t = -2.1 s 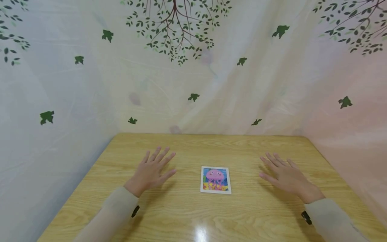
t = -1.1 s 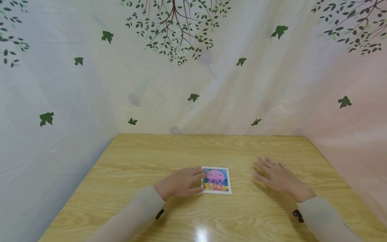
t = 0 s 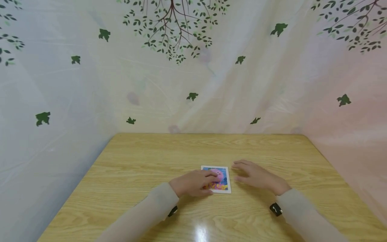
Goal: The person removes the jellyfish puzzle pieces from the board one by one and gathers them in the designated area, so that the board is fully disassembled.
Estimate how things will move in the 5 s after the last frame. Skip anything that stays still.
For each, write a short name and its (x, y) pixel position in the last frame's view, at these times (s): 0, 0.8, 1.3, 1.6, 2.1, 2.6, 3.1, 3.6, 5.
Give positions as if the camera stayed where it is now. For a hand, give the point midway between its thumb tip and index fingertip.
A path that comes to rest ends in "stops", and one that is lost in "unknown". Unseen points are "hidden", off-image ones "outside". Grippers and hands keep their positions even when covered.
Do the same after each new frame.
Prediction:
blue corner puzzle piece with pink patch: (223, 172) (223, 172) (223, 172) (223, 171) (222, 169) (244, 167) (270, 169) (274, 171) (275, 171)
right hand: (234, 171) (225, 173) (225, 173) (225, 172) (223, 168) (245, 165) (270, 167) (275, 170) (231, 167)

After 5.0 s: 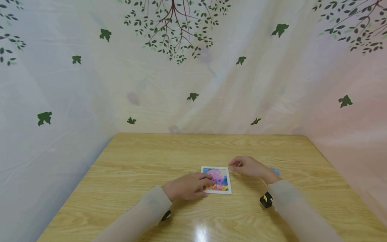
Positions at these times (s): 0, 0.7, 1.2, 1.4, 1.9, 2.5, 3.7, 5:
pink puzzle piece with jellyfish eyes: (215, 172) (215, 172) (215, 172) (216, 172) (215, 171) (220, 169) (264, 170) (265, 171)
right hand: (231, 167) (219, 170) (218, 172) (219, 172) (217, 170) (221, 169) (263, 170) (219, 167)

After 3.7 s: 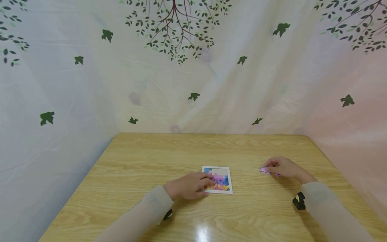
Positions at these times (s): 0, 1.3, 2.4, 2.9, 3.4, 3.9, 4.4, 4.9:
light blue corner puzzle piece: (207, 171) (207, 171) (207, 171) (208, 170) (225, 167) (250, 168) (254, 170) (254, 170)
right hand: (264, 170) (220, 167) (212, 170) (210, 167) (225, 163) (250, 164) (253, 168) (253, 167)

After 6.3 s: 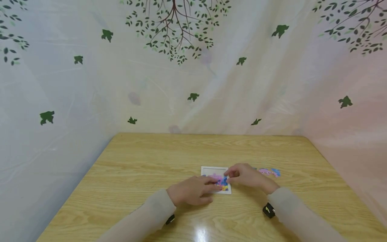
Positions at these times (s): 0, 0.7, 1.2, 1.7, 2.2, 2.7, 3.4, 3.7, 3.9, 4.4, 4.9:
pink and dark blue edge puzzle piece: (223, 179) (223, 180) (223, 180) (223, 178) (231, 174) (258, 178) (278, 182) stops
left hand: (218, 193) (218, 193) (218, 194) (218, 193) (218, 194) (218, 194) (218, 194) (218, 194) (217, 193) (215, 192) (209, 192)
right hand: (226, 178) (225, 180) (225, 179) (226, 179) (233, 173) (259, 176) (280, 180) (279, 181) (279, 180) (270, 176) (250, 175)

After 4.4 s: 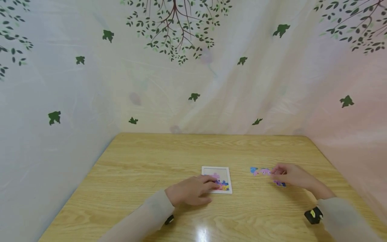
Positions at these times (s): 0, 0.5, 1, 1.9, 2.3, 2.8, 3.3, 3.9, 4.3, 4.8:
pink and purple tentacle puzzle piece: (216, 177) (216, 177) (216, 177) (215, 178) (216, 177) (225, 176) (250, 178) (266, 180) stops
right hand: (271, 176) (251, 175) (227, 175) (217, 177) (217, 174) (226, 172) (250, 174) (266, 178) stops

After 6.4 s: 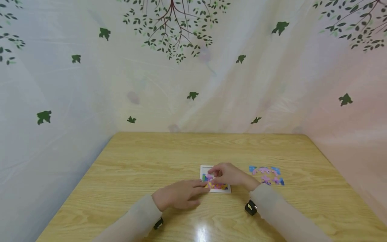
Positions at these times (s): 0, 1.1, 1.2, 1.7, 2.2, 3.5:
green and pink edge puzzle piece: (206, 178) (207, 177) (207, 177) (208, 175) (228, 171) (254, 178)
right hand: (211, 178) (210, 176) (210, 176) (211, 173) (229, 170) (254, 178)

